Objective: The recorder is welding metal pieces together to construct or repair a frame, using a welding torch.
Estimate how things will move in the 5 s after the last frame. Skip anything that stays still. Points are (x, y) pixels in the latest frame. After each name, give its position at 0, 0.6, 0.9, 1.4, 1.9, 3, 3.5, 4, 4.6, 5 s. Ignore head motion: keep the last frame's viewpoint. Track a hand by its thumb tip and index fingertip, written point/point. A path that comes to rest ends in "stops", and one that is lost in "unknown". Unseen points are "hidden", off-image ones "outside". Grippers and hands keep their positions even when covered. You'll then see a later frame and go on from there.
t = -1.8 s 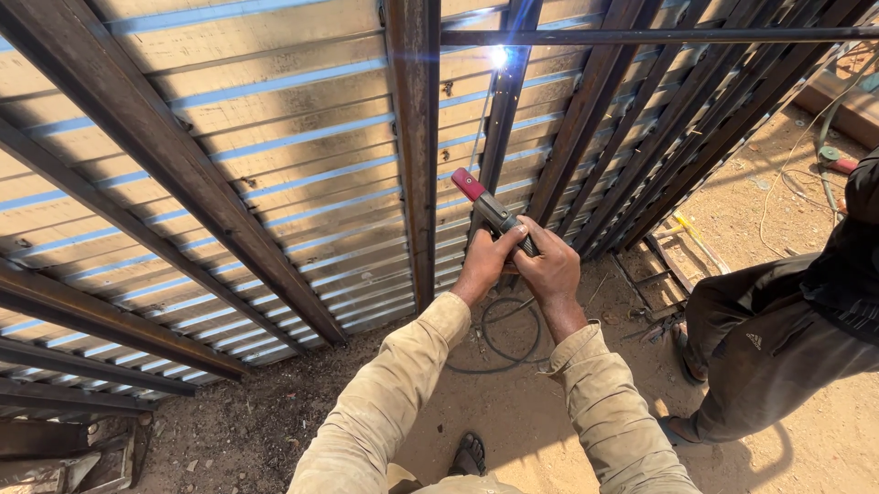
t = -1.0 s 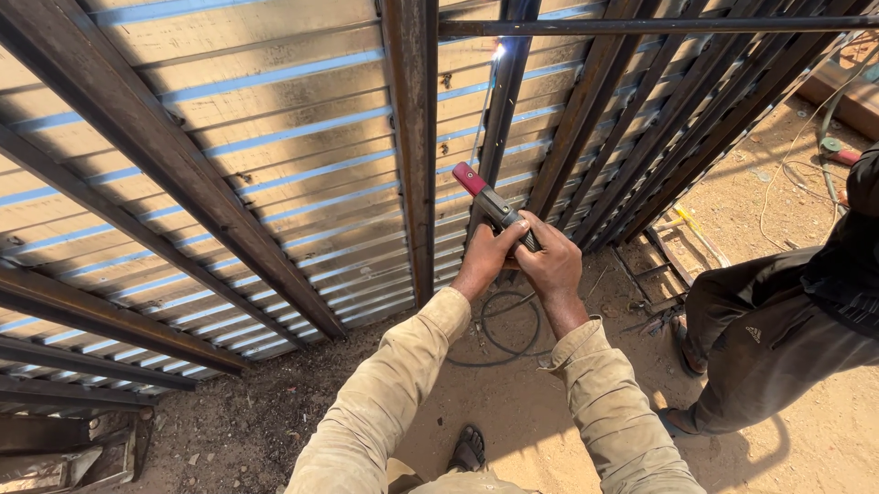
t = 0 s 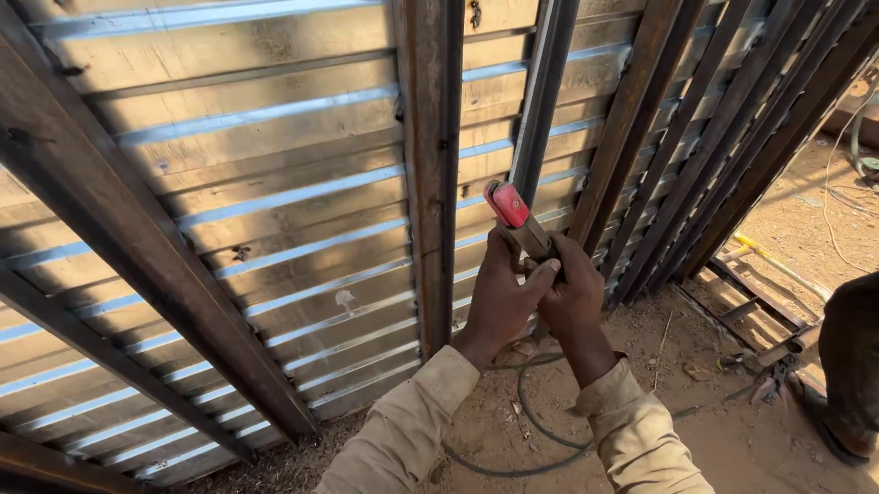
red and black welding electrode holder with rod: (525, 231) (517, 200) (519, 198) (518, 208) (515, 209) (513, 210) (515, 208) (515, 243) (501, 307) (496, 313)
left hand: (554, 266)/(529, 231) (548, 233)/(517, 225) (550, 229)/(523, 215) (548, 238)/(529, 222) (543, 239)/(530, 227) (541, 239)/(534, 232) (542, 236)/(535, 228) (543, 282)/(526, 263) (527, 337)/(511, 319) (521, 339)/(506, 327)
right hand: (530, 259)/(544, 235) (528, 239)/(542, 216) (533, 240)/(545, 216) (532, 246)/(542, 226) (530, 247)/(542, 226) (528, 250)/(538, 230) (529, 246)/(540, 227) (527, 284)/(539, 262) (513, 336)/(528, 313) (513, 341)/(522, 319)

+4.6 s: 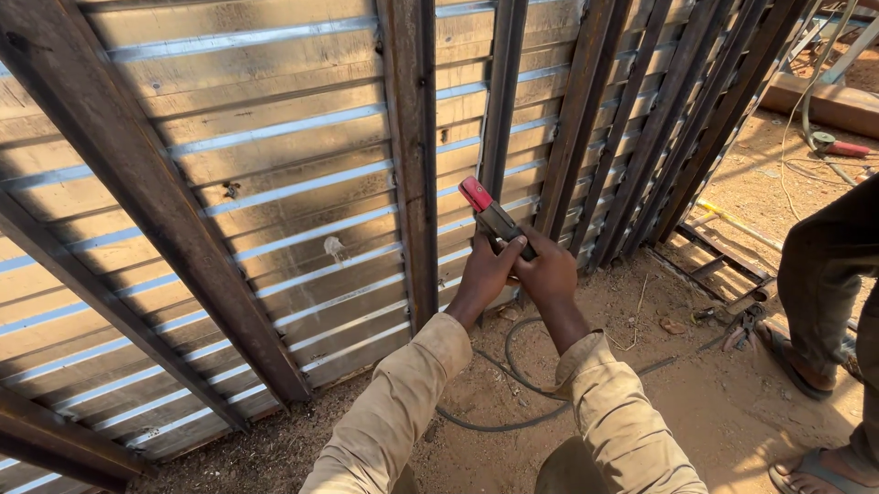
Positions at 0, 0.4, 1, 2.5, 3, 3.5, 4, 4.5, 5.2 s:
red and black welding electrode holder with rod: (494, 218) (490, 228) (515, 383) (549, 361) (520, 373) (504, 401) (521, 395) stops
left hand: (522, 242)/(504, 233) (516, 249)/(500, 246) (494, 456)/(495, 450) (482, 492)/(475, 484) outside/(475, 487) outside (459, 401)/(454, 398) (436, 241)/(450, 209) (438, 251)/(447, 224)
right hand: (508, 246)/(523, 224) (507, 255)/(516, 233) (523, 405)/(532, 389) (542, 387)/(550, 371) (523, 399)/(531, 381) (513, 420)/(522, 411) (527, 419)/(536, 416) (533, 416)/(540, 403) (528, 417)/(534, 410)

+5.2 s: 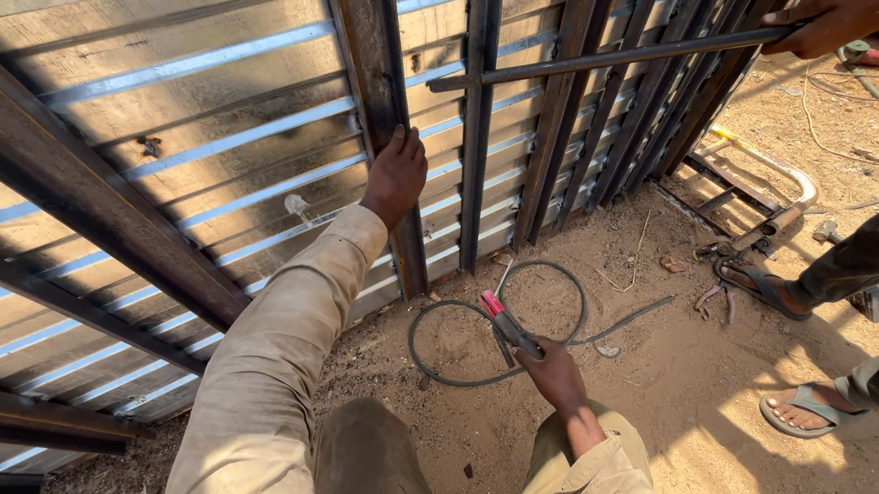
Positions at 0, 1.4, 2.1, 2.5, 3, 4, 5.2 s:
red and black welding electrode holder with rod: (508, 325) (490, 327) (486, 313) (499, 244) (475, 174) (463, 160) (464, 159)
left hand: (411, 182)/(418, 149) (459, 385)/(453, 378) (459, 394)/(453, 388) (462, 395)/(457, 388) (465, 396)/(460, 388) (492, 178)/(477, 172) (493, 180)/(479, 175)
right hand: (515, 352)/(522, 344) (501, 354)/(507, 341) (497, 346)/(507, 319) (504, 283)/(520, 252) (484, 209)/(504, 180) (484, 191)/(494, 164) (484, 190)/(497, 166)

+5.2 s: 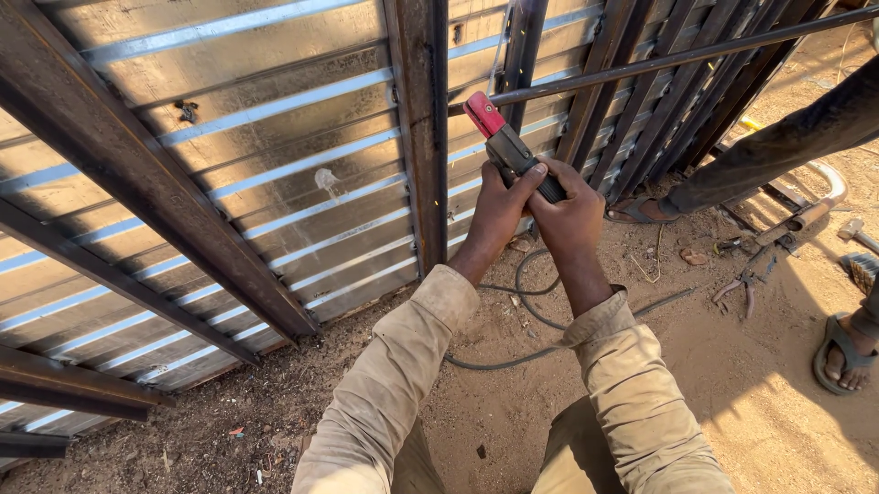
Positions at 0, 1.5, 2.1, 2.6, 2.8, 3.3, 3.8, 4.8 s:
red and black welding electrode holder with rod: (508, 145) (510, 150) (510, 270) (502, 249) stops
left hand: (536, 169)/(519, 163) (536, 172)/(515, 162) (534, 284)/(516, 262) (529, 265)/(515, 250) stops
right hand: (527, 179)/(543, 155) (527, 183)/(542, 159) (523, 294)/(537, 268) (519, 278)/(531, 253) stops

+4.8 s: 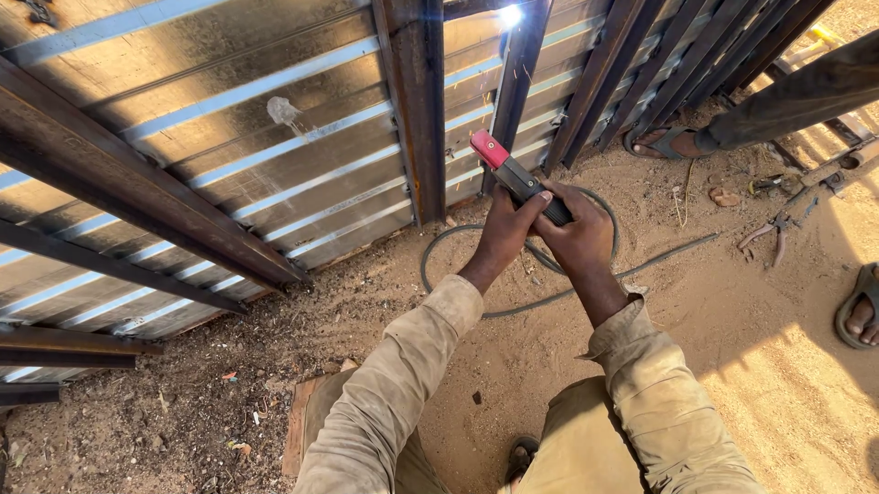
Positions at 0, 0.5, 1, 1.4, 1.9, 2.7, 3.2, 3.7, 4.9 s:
red and black welding electrode holder with rod: (516, 176) (518, 177) (520, 178) (507, 238) stops
left hand: (546, 195)/(532, 181) (546, 196)/(530, 180) (551, 202)/(533, 181) (535, 254)/(520, 232) stops
right hand: (535, 209)/(550, 181) (534, 208)/(548, 181) (539, 212)/(553, 185) (523, 265)/(538, 241) (521, 273)/(538, 248) (521, 271)/(536, 247) (522, 274)/(539, 245) (522, 270)/(538, 245) (521, 266)/(536, 246)

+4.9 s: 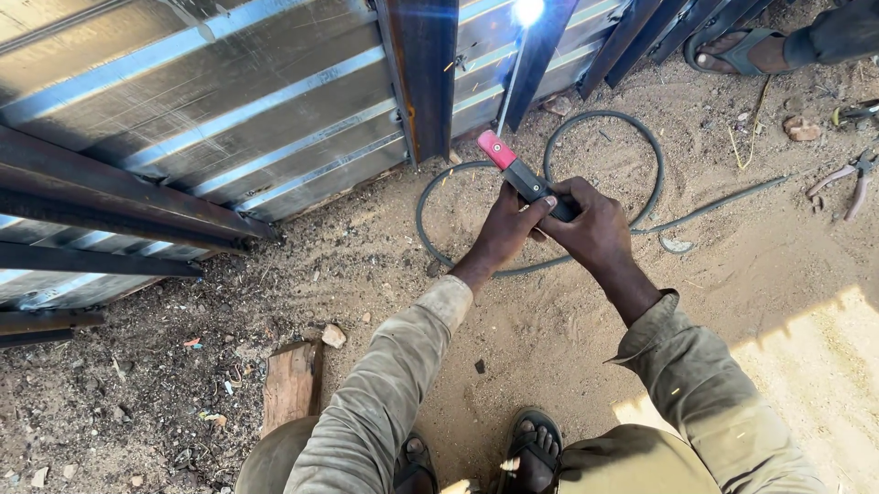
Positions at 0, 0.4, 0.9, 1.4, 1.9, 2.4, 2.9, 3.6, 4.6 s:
red and black welding electrode holder with rod: (523, 177) (518, 184) (508, 206) stops
left hand: (550, 202)/(537, 179) (543, 209)/(529, 186) (530, 223)/(525, 219) (526, 224)/(521, 217) (525, 225)/(520, 219) stops
right hand: (536, 215)/(554, 190) (530, 224)/(549, 198) (522, 239)/(537, 219) (516, 240)/(534, 220) (516, 239)/(532, 221) stops

